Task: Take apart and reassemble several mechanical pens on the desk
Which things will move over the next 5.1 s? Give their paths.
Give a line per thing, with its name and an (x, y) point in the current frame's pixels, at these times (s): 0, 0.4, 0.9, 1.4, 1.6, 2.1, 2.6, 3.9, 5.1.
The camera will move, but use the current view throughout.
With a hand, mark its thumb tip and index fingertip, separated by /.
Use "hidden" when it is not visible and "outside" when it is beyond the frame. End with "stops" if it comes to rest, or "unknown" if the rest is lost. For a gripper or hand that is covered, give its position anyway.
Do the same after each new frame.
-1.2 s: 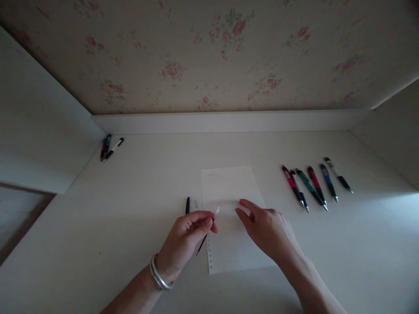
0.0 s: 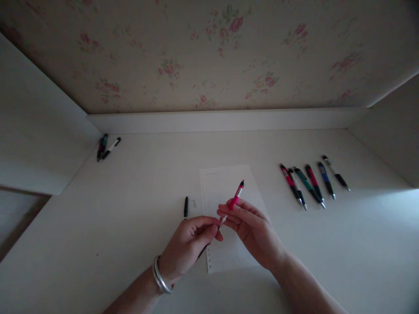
pink pen barrel: (237, 194) (233, 199) (229, 210) (226, 209) (229, 208) (225, 213) (225, 214) (222, 215) (246, 201)
thin ink refill: (211, 237) (211, 237) (209, 236) (207, 246) (216, 232) hidden hidden hidden (222, 219)
left hand: (219, 227)/(225, 226) (220, 225)/(226, 224) (218, 223)/(219, 224) (220, 227)/(219, 228) (222, 235)/(222, 226) (222, 230)/(218, 228) (221, 228)/(220, 232) (218, 230)/(215, 231) (220, 231)/(218, 225)
right hand: (233, 206)/(228, 203) (229, 210)/(223, 210) (220, 221)/(213, 218) (219, 223)/(211, 218) (222, 220)/(214, 218) (218, 226)/(212, 220) (218, 228)/(213, 223) (217, 229)/(218, 234) (228, 214)/(229, 212)

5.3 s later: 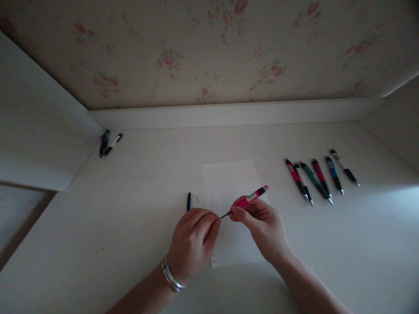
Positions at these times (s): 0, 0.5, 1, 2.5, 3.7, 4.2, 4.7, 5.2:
pink pen barrel: (251, 198) (257, 194) (256, 194) (240, 205) (257, 246) (266, 210) stops
thin ink refill: (225, 215) (231, 205) (230, 206) (218, 218) (223, 232) (228, 205) (228, 204) (228, 207)
black pen grip section: (189, 201) (189, 201) (189, 201) (189, 201) (189, 201) (189, 201) (187, 203) (207, 207)
small pen spring: (198, 200) hidden hidden (213, 220) (215, 229) hidden hidden hidden
left hand: (218, 221)/(221, 224) (201, 207)/(206, 199) (197, 204)/(200, 203) (217, 220)/(218, 216) (216, 245)/(226, 240) (181, 197)/(190, 194) (189, 205)/(188, 202) (202, 202)/(201, 198)
right hand: (234, 207)/(234, 207) (241, 198)/(241, 199) (242, 197)/(242, 197) (226, 213)/(225, 216) (228, 240)/(222, 241) (236, 207)/(247, 209) (236, 203)/(246, 205) (237, 207)/(247, 207)

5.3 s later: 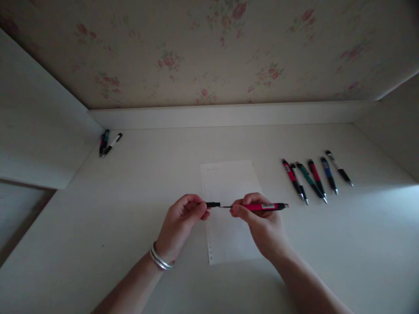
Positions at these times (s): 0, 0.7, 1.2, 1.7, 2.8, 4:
pink pen barrel: (263, 207) (257, 209) (245, 215) (243, 225) (226, 211) (227, 211)
black pen grip section: (212, 205) (217, 212) (216, 224) (212, 236) (204, 212) (208, 211)
left hand: (206, 204)/(203, 203) (216, 215)/(208, 214) (227, 227)/(224, 226) (226, 233)/(230, 232) (212, 213)/(215, 210) (212, 215)/(213, 210)
right hand: (235, 207)/(246, 206) (228, 211)/(238, 211) (222, 222)/(230, 226) (215, 231)/(228, 242) (232, 214)/(226, 209) (228, 215)/(225, 211)

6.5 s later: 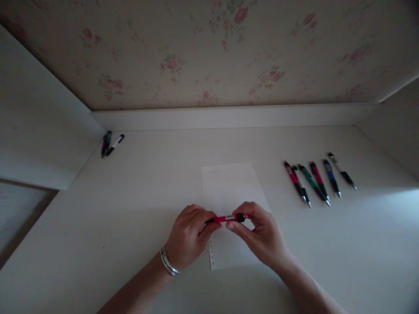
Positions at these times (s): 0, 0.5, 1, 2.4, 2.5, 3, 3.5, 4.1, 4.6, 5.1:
pink pen barrel: (231, 218) (231, 219) (231, 223) (232, 222) (233, 224) (233, 226) (248, 212) (238, 219) (242, 218) (263, 204)
black pen grip section: (210, 221) (211, 222) (211, 223) (212, 224) (213, 226) (211, 225) (219, 213) (215, 223) (217, 222) (229, 203)
left hand: (219, 223)/(218, 222) (220, 224)/(217, 223) (221, 226)/(217, 226) (221, 227)/(217, 226) (221, 228)/(217, 227) (221, 226)/(217, 227) (213, 218)/(218, 211) (221, 227)/(224, 220) (218, 225)/(224, 210) (198, 227)/(201, 215)
right hand: (228, 225)/(232, 214) (228, 228)/(231, 208) (225, 228)/(221, 216) (225, 229)/(223, 215) (223, 230)/(224, 221) (219, 238)/(218, 223) (235, 217)/(235, 209) (224, 225)/(225, 218) (224, 223)/(223, 217) (238, 206)/(240, 203)

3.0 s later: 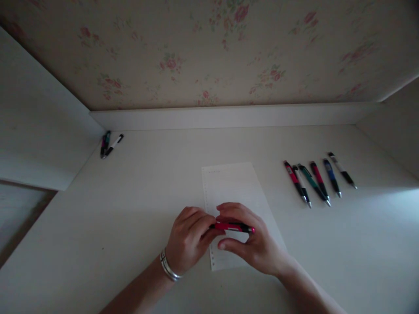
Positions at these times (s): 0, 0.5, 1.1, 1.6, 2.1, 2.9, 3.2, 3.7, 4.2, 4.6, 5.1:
pink pen barrel: (234, 227) (249, 213) (240, 219) (244, 218) (264, 205) (259, 207) (260, 207) (260, 207) (248, 209) stops
black pen grip section: (212, 226) (220, 214) (216, 224) (218, 223) (230, 204) (226, 211) (227, 212) (227, 214) (222, 221) (220, 222) (221, 218)
left hand: (222, 227)/(218, 228) (213, 218)/(219, 212) (222, 227)/(225, 220) (219, 226)/(225, 211) (199, 227)/(201, 215) (211, 222)/(214, 219) (216, 221)/(219, 218) (216, 219)/(220, 218) (221, 227)/(223, 223) (220, 227)/(219, 225) (219, 224)/(220, 220)
right hand: (220, 238)/(219, 223) (236, 217)/(236, 210) (225, 225)/(226, 218) (225, 223)/(223, 217) (239, 207)/(241, 203) (237, 211)/(239, 205) (239, 212)/(241, 206) (238, 211)/(239, 207) (227, 216)/(231, 222) (228, 217)/(229, 221) (229, 222)/(227, 199)

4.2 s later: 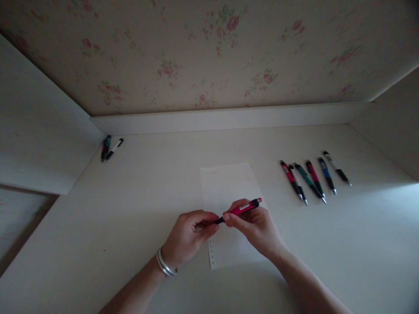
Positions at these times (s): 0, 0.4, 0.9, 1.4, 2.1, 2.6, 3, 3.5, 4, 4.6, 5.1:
pink pen barrel: (244, 208) (244, 208) (242, 207) (245, 209) (247, 213) (246, 210) (247, 211) (241, 212) (233, 206) (257, 169) (239, 159)
black pen grip section: (220, 220) (217, 221) (219, 217) (219, 220) (219, 223) (221, 222) (221, 223) (219, 226) (217, 225) (235, 194) (221, 165)
silver pen tip cone: hidden hidden hidden hidden hidden hidden hidden hidden hidden (230, 199) (213, 169)
left hand: (219, 227)/(221, 223) (218, 226)/(217, 224) (217, 223)/(217, 219) (218, 226)/(216, 219) (219, 229)/(217, 222) (219, 228)/(217, 222) (221, 231)/(219, 222) (220, 233)/(223, 225) (222, 234)/(224, 232) (221, 226)/(225, 221) (226, 239)/(230, 236)
right hand: (224, 215)/(228, 221) (225, 215)/(227, 220) (225, 220)/(224, 198) (226, 218)/(226, 199) (227, 222)/(228, 196) (230, 221)/(229, 192) (228, 219)/(228, 209) (225, 220)/(226, 216) (223, 217)/(226, 206) (264, 152)/(259, 175) (231, 148)/(221, 159)

